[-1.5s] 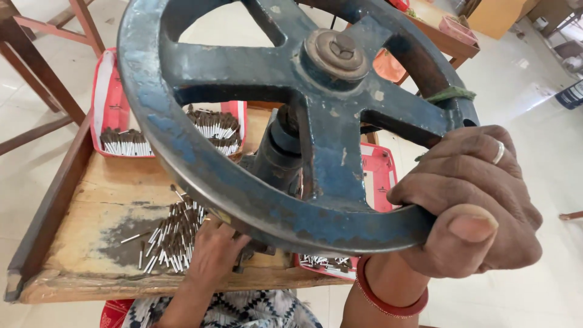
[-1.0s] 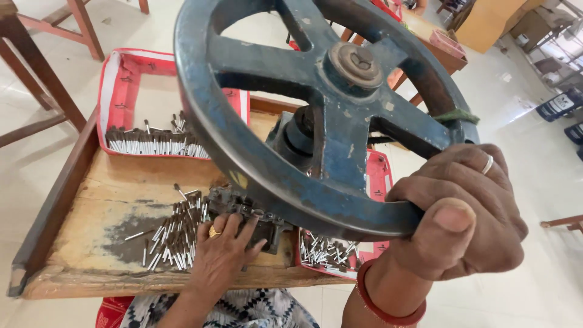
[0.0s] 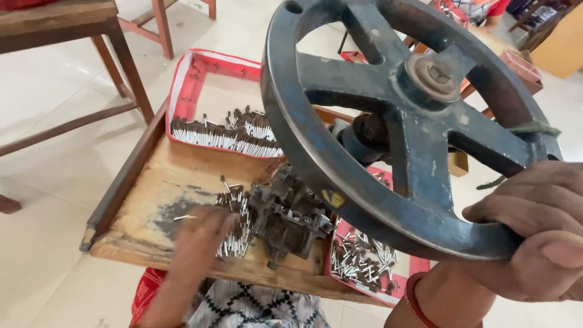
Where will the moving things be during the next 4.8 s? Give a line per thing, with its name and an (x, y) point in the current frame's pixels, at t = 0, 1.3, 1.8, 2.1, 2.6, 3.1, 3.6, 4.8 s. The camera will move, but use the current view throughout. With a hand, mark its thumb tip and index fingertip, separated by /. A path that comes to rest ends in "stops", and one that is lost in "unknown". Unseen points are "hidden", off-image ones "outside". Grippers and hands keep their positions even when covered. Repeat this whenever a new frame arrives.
blue metal press handwheel: (432, 78) (451, 83) (422, 80) (418, 77) (443, 80) (437, 81) (446, 84) (434, 88)
small white pin with brown tip: (198, 232) (198, 232) (198, 232) (198, 232) (176, 221) (284, 225) hidden hidden
left hand: (233, 225)/(233, 214) (296, 247)/(291, 223) (297, 234)/(297, 221) (314, 248)/(325, 232) (173, 229)/(165, 226) (275, 229)/(278, 217) (291, 245)/(288, 217) (299, 240)/(311, 227)
right hand: (522, 212)/(482, 205) outside/(491, 207) (351, 181)/(375, 183) (547, 223)/(479, 198) (455, 242)/(474, 210) (572, 245)/(482, 206) (581, 242)/(481, 205) (571, 230)/(491, 208)

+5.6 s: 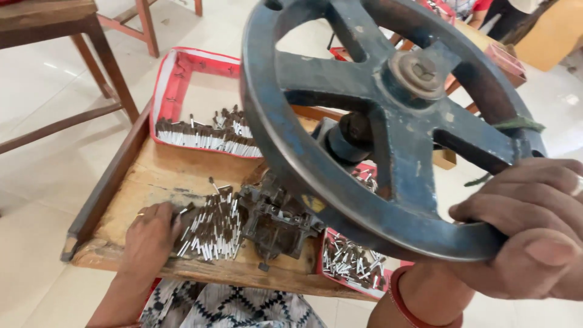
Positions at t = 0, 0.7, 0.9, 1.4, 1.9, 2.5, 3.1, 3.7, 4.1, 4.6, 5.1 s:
blue metal press handwheel: (417, 75) (416, 78) (423, 78) (438, 80) (419, 84) (423, 93) (449, 110) (506, 137) (454, 136) (420, 96) (437, 95)
small white pin with brown tip: (186, 210) (185, 207) (250, 221) hidden hidden (290, 230) hidden hidden hidden hidden hidden
left hand: (179, 222)/(172, 216) (178, 219)/(175, 216) (245, 227)/(242, 220) (279, 245)/(278, 220) (283, 250)/(282, 222) (283, 248)/(292, 234) outside (255, 322)/(247, 322) (247, 326)/(244, 307) (225, 313)/(220, 310) (182, 253)/(176, 246)
right hand: (423, 222)/(459, 207) (531, 229)/(463, 209) (576, 252)/(466, 211) outside/(470, 210) (420, 202)/(393, 228) (561, 254)/(465, 213) (564, 238)/(481, 212) (572, 253)/(509, 234) (554, 266)/(480, 227) (504, 242)/(444, 206) (515, 271)/(456, 195)

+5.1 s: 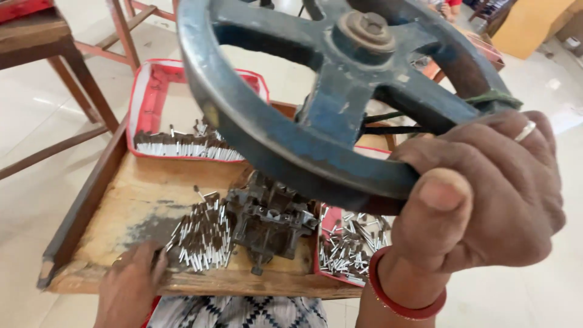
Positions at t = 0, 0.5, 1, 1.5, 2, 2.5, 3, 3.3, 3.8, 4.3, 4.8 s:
blue metal press handwheel: (366, 33) (366, 37) (362, 30) (351, 40) (337, 34) (335, 33) (356, 36) (358, 43) (366, 38) (346, 26) (346, 27)
small white pin with brown tip: hidden (163, 247) (163, 247) (163, 247) (163, 247) (158, 245) (268, 220) hidden hidden hidden hidden
left hand: (168, 258)/(162, 252) (269, 218)/(268, 206) (271, 249)/(271, 214) (271, 235)/(270, 207) (286, 246)/(297, 231) (147, 260)/(136, 256) (267, 223)/(263, 215) (276, 248)/(265, 216) (269, 238)/(272, 217) (299, 250)/(301, 234) (173, 241)/(165, 238)
right hand: (451, 188)/(409, 143) (534, 141)/(451, 144) (535, 149)/(452, 152) (198, 81)/(266, 149) (486, 189)/(416, 157) (458, 195)/(403, 152) (483, 181)/(416, 152) (487, 189)/(418, 149) (207, 96)/(272, 155) (509, 169)/(431, 160) (473, 177)/(407, 150)

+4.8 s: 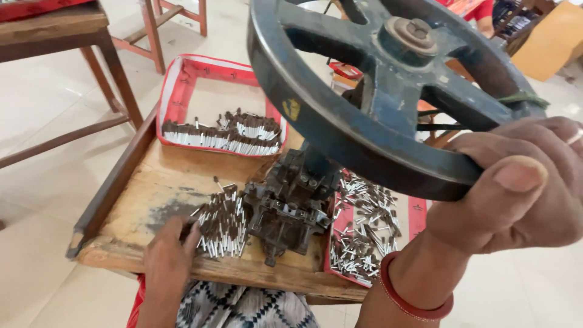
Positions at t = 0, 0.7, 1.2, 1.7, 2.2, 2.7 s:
blue metal press handwheel: (411, 36) (412, 47) (404, 51) (400, 47) (412, 44) (407, 44)
small white pin with brown tip: hidden (196, 217) (196, 217) (196, 217) (208, 212) hidden
left hand: (198, 227)/(191, 225) (294, 241)/(286, 212) (290, 234)/(292, 208) (320, 259)/(328, 250) (213, 216)/(209, 211) (298, 231)/(284, 212)
right hand: (526, 170)/(450, 151) (552, 167)/(464, 156) (311, 106)/(336, 144) (560, 167)/(469, 163) (537, 160)/(473, 155) (577, 164)/(484, 155)

